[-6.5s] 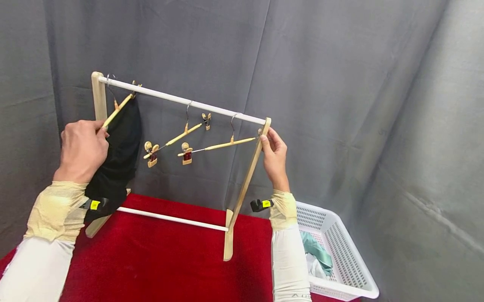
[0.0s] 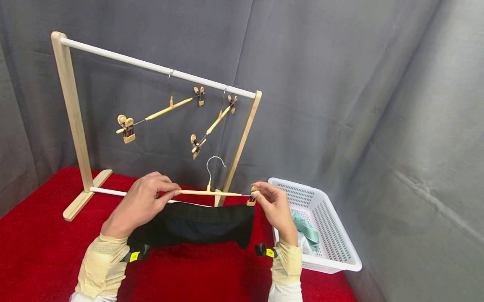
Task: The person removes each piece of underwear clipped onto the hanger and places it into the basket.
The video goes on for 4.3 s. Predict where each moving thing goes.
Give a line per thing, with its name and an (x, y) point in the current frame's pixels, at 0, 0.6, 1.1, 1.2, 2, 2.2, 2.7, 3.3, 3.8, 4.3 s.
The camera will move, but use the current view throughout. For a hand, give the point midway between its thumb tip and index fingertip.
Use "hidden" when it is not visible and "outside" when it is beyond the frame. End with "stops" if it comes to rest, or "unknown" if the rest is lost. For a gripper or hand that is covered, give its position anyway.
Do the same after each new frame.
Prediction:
wooden clip hanger: (209, 193) (208, 193) (208, 192) (209, 193) (214, 197) (217, 197) stops
black underwear: (197, 224) (196, 224) (190, 238) stops
left hand: (185, 191) (184, 191) (184, 191) (185, 191) (192, 195) (194, 196) (196, 198) (196, 200) (185, 193) (183, 189)
right hand: (253, 189) (252, 190) (252, 189) (253, 188) (237, 187) (227, 190) (221, 197) (220, 196) (222, 196) (225, 195)

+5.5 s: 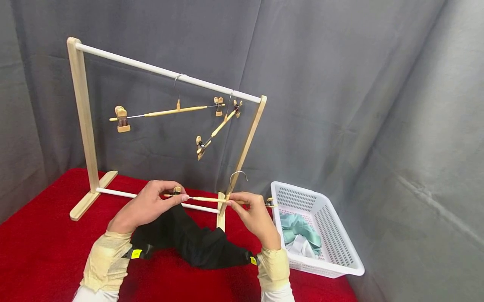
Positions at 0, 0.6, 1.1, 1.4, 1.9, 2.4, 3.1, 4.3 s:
wooden clip hanger: (225, 200) (226, 200) (226, 199) (225, 199) (222, 202) (216, 206) (209, 197) (207, 193)
black underwear: (195, 243) (195, 247) (195, 247) (195, 247) (195, 247) (195, 247) (195, 247) (184, 245)
left hand: (191, 196) (192, 194) (194, 192) (193, 193) (196, 192) (200, 206) (193, 198) (190, 196)
right hand: (230, 199) (231, 199) (231, 198) (230, 198) (226, 201) (219, 204) (215, 198) (183, 245)

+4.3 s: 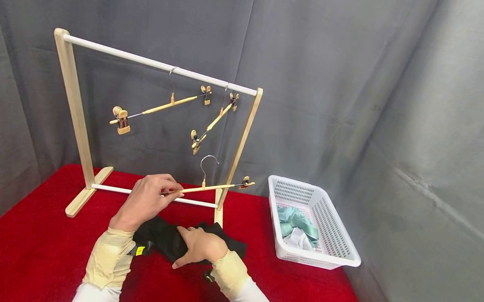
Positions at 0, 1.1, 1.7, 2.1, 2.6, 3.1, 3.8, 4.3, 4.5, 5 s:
black underwear: (181, 241) (180, 234) (189, 232) (207, 223) (232, 212) (264, 203) (303, 202) (305, 214) (303, 215) (301, 214)
right hand: (181, 240) (191, 232) (199, 220) (216, 205) (239, 200) (272, 194) (309, 197) (310, 200) (307, 200) (306, 202)

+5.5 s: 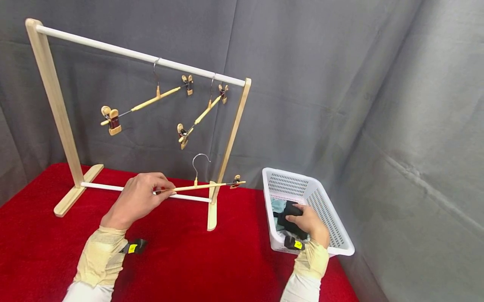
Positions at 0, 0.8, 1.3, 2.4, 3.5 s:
wooden clip hanger: (196, 186) (193, 184) (163, 183) (92, 148) (92, 81)
black underwear: (290, 218) (301, 221) stops
left hand: (179, 190) (175, 189) (147, 187) (70, 159) (75, 95)
right hand: (288, 209) (294, 195) (291, 175) (247, 98) (246, 97)

